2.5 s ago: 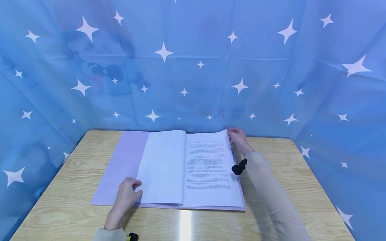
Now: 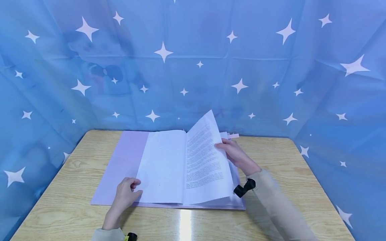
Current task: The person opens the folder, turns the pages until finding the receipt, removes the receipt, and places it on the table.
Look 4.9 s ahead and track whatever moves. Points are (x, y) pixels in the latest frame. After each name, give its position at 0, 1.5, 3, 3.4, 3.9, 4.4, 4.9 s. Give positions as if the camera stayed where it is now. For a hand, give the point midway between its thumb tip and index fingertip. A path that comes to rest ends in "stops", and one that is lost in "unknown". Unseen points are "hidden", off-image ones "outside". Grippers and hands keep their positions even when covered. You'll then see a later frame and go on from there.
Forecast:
white printed page: (204, 161) (192, 156) (172, 158) (170, 159) (169, 160) (167, 165) (164, 162)
left hand: (145, 189) (147, 188) (166, 189) (164, 182) (160, 177) (151, 177) (144, 178)
right hand: (218, 143) (195, 138) (177, 142) (174, 143) (171, 146) (170, 148) (177, 147)

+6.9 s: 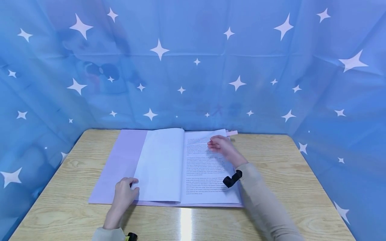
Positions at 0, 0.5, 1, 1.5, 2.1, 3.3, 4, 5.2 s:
right hand: (215, 140) (225, 134) (233, 130) (234, 128) (232, 128) (229, 135) (224, 138) (212, 139)

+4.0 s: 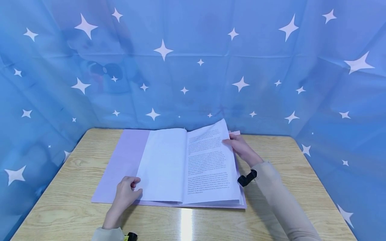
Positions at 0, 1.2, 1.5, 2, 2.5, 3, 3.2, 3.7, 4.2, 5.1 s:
white printed page: (209, 163) (206, 161) (203, 159) (197, 157) (189, 155) (180, 155) (176, 155) (172, 158) (169, 160) (167, 162)
left hand: (144, 187) (144, 187) (144, 187) (144, 187) (145, 186) (149, 185) (152, 183) (159, 176) (168, 176) (151, 178)
right hand: (227, 139) (215, 140) (210, 138) (201, 135) (194, 135) (184, 137) (181, 137) (174, 141) (169, 144) (166, 148)

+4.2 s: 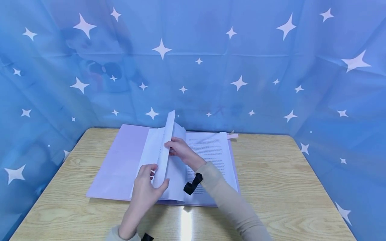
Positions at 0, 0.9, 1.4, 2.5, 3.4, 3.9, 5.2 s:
white printed page: (168, 159) (166, 161) (164, 161) (162, 164) stops
left hand: (166, 174) (150, 176) (143, 175) (142, 185) (144, 190) stops
right hand: (168, 143) (165, 147) (170, 146) (196, 146) (222, 139) (231, 130) (231, 128)

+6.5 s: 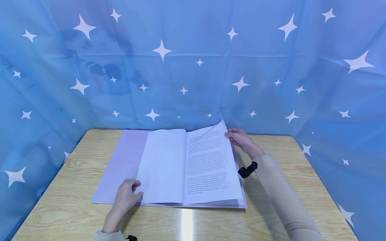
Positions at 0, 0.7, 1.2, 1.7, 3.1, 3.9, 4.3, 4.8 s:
white printed page: (209, 164) (208, 162) (205, 161) (199, 158) (177, 157) (171, 159) (169, 161) (169, 163)
left hand: (145, 190) (145, 190) (145, 190) (145, 190) (145, 191) (156, 179) (167, 176) (168, 180)
right hand: (230, 133) (222, 138) (215, 140) (204, 138) (178, 139) (170, 143) (167, 144) (164, 147)

